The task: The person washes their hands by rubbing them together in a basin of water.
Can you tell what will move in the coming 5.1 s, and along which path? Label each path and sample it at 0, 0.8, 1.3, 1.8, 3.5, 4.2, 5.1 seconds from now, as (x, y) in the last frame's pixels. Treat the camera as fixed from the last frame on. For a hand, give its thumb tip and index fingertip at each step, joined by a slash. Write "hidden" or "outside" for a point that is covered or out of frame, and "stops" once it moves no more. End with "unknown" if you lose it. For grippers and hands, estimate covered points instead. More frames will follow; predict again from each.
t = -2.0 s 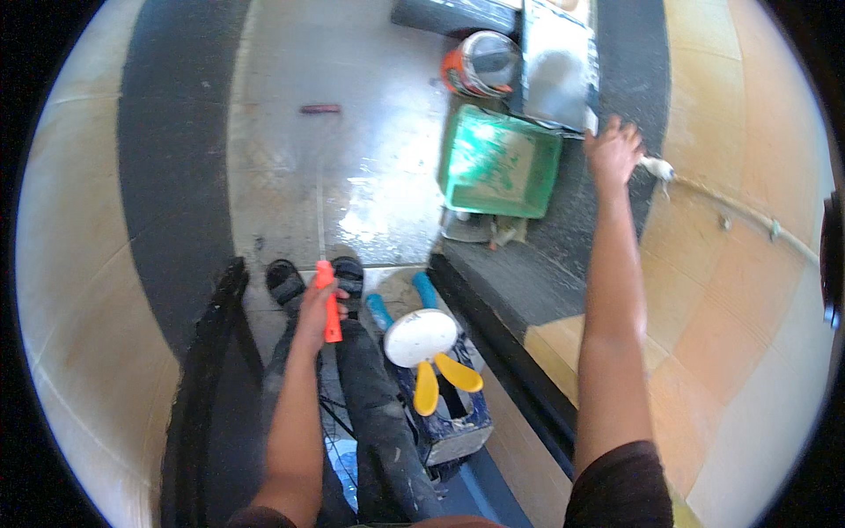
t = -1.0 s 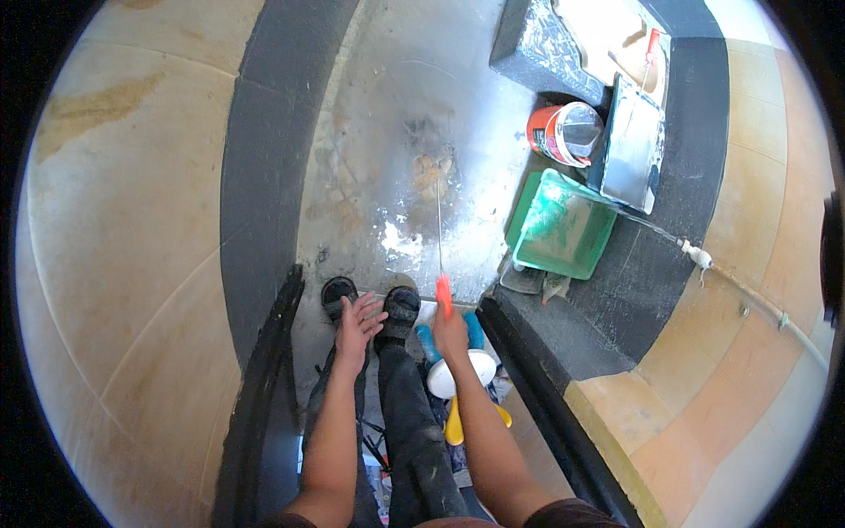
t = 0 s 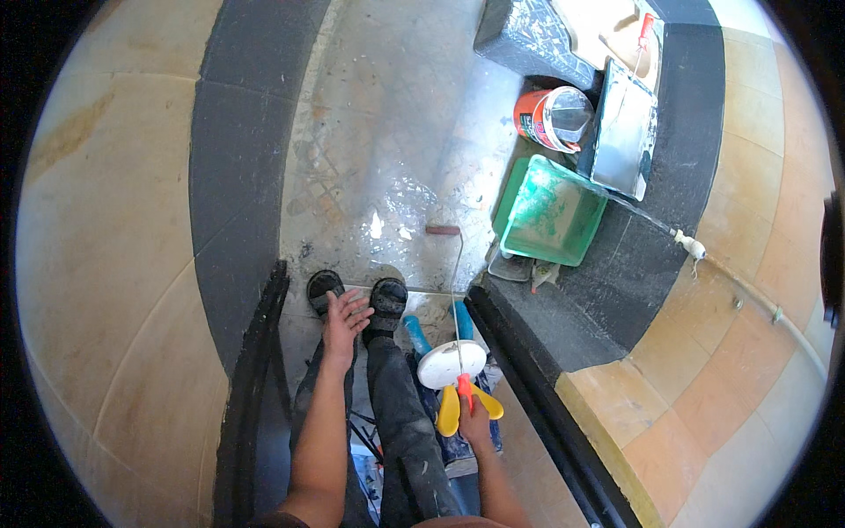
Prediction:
long paint roller with orange handle: (465, 381) (431, 236) (382, 216) (446, 99) (382, 285) (369, 241) (454, 19)
left hand: (326, 293)/(355, 292) (309, 294)/(336, 287) (300, 297)/(327, 291) (293, 293)/(321, 286) (295, 294)/(323, 288) (290, 296)/(318, 289) (288, 295)/(316, 288)
right hand: (463, 394)/(464, 395) (422, 264)/(420, 274) (373, 236)/(375, 242) (443, 128)/(442, 136) (373, 300)/(377, 308) (362, 252)/(364, 267) (448, 20)/(442, 38)

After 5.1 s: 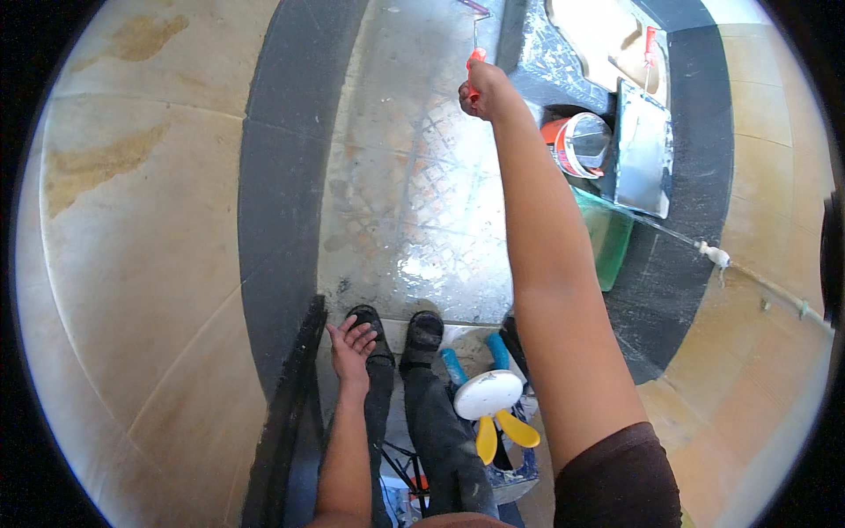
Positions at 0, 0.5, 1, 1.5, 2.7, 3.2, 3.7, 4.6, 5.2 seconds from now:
long paint roller with orange handle: (477, 57) (442, 318) (424, 178) (462, 127) (447, 214) (422, 101) (490, 320) (482, 161) (475, 109)
left hand: (329, 326)/(357, 319) (344, 325)/(370, 320) (341, 320)/(368, 316) (346, 317)/(374, 312) (345, 322)/(370, 317) (343, 319)/(371, 313) (351, 324)/(378, 318) (328, 330)/(356, 322) (346, 318)/(373, 314)
right hand: (472, 58)/(468, 76) (440, 337)/(443, 338) (417, 201)/(417, 208) (449, 140)/(444, 155) (439, 244)/(444, 251) (411, 114)/(404, 126) (486, 344)/(493, 332) (480, 187)/(485, 199) (472, 126)/(462, 153)

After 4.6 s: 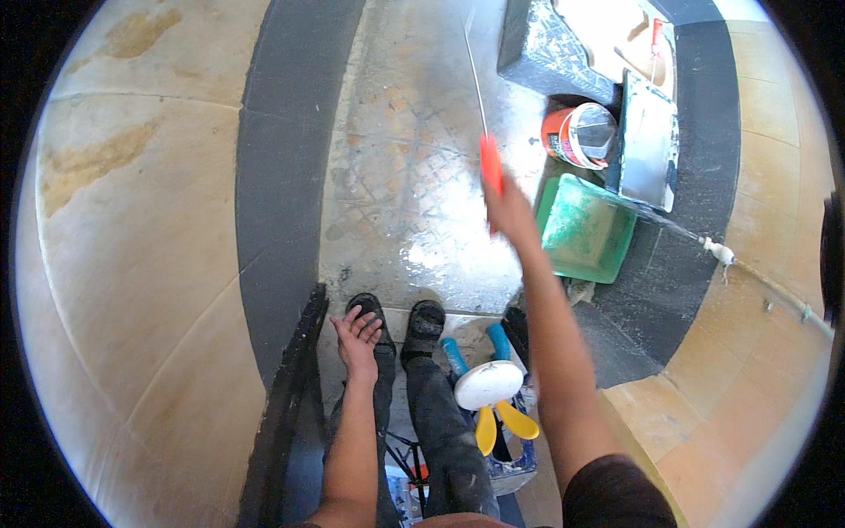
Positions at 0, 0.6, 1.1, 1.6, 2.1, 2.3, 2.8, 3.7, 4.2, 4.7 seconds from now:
long paint roller with orange handle: (488, 149) (483, 97) (448, 178) (497, 265) (511, 89) (491, 85) (499, 80) (503, 47) (430, 139) (491, 192)
left hand: (332, 316)/(361, 309) (350, 305)/(378, 301) (332, 315)/(361, 309) (336, 317)/(364, 310) (356, 301)/(384, 296) (336, 309)/(363, 304) (371, 297)/(400, 293) (355, 306)/(380, 299) (350, 314)/(375, 308) (354, 317)/(379, 310)
right hand: (487, 175)/(492, 187) (479, 114)/(469, 141) (438, 193)/(439, 211) (497, 286)/(497, 296) (503, 97)/(506, 114) (485, 97)/(477, 124) (489, 88)/(487, 95) (493, 54)/(488, 64) (419, 150)/(411, 166) (490, 218)/(481, 237)

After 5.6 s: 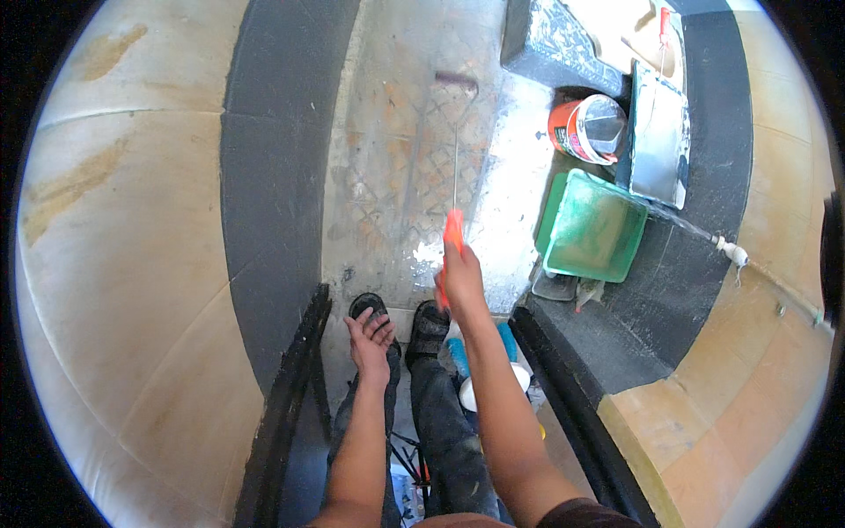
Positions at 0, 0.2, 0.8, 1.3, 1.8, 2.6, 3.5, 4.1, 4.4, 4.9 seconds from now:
long paint roller with orange handle: (454, 223) (471, 70) (338, 188) (450, 83) (454, 99) (486, 45) (494, 13) (447, 16) (519, 157) (460, 268)
left hand: (348, 318)/(373, 310) (347, 308)/(374, 302) (337, 317)/(364, 306) (332, 319)/(359, 311) (350, 308)/(378, 302) (343, 312)/(371, 304) (332, 312)/(359, 304) (327, 318)/(355, 308) (349, 317)/(376, 310) (366, 313)/(389, 309)
right hand: (451, 239)/(443, 254) (467, 67)/(455, 88) (326, 201)/(318, 213) (460, 91)/(443, 110) (449, 107)/(435, 124) (484, 43)/(479, 59) (489, 11)/(487, 23) (440, 17)/(436, 25) (510, 189)/(512, 195) (449, 291)/(462, 289)

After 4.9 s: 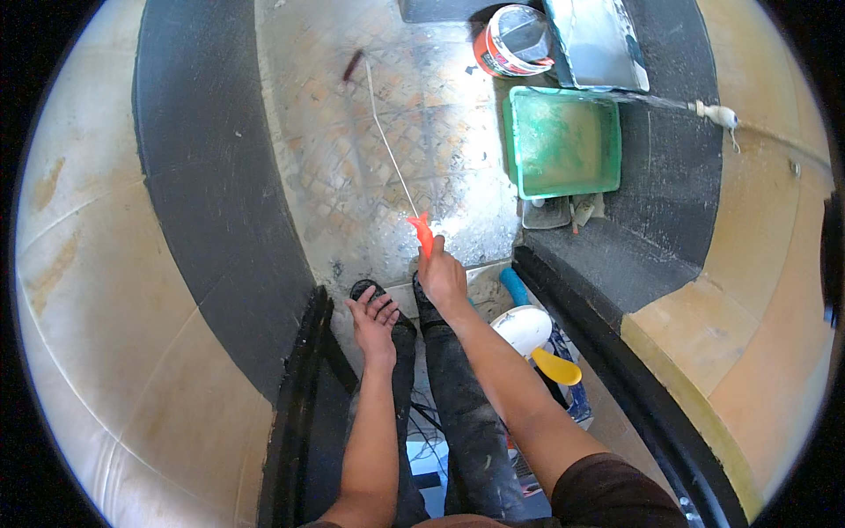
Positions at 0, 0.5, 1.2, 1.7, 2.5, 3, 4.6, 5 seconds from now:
long paint roller with orange handle: (421, 226) (515, 333) (694, 271) stops
left hand: (346, 299)/(373, 290) (379, 337)/(400, 334) (381, 357)/(398, 356) (355, 375)/(364, 374) (334, 339)/(347, 340) (375, 333)/(379, 329) (410, 15)/(398, 32) (266, 213)/(290, 211)
right hand: (424, 253)/(437, 247) (513, 376)/(527, 364) (698, 277)/(699, 280) (667, 182)/(663, 178) (641, 88)/(641, 86) (639, 86)/(641, 102) (383, 263)/(311, 120) (363, 242)/(349, 211)

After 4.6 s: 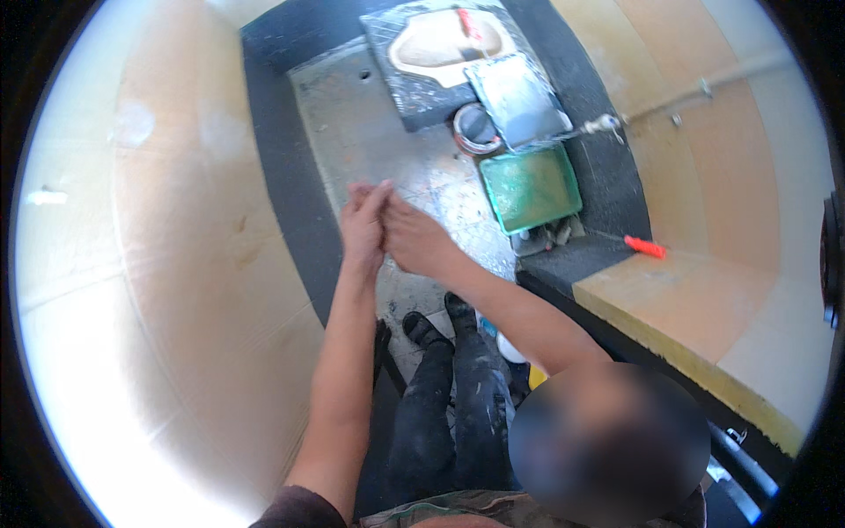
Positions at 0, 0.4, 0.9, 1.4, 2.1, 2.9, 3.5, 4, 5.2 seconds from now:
left hand: (383, 188)/(383, 189) (349, 252)/(359, 255) (386, 198)/(388, 204) (453, 159)/(463, 157) (433, 156)/(431, 150) (438, 155)/(438, 158) (441, 159)/(444, 158) (443, 159)/(444, 159) (449, 160)/(452, 158)
right hand: (390, 241)/(370, 211) (399, 268)/(389, 253) (514, 192)/(510, 197) (473, 155)/(459, 151) (419, 178)/(418, 156) (433, 185)/(428, 164) (438, 183)/(430, 163) (437, 185)/(431, 163) (442, 182)/(438, 161)

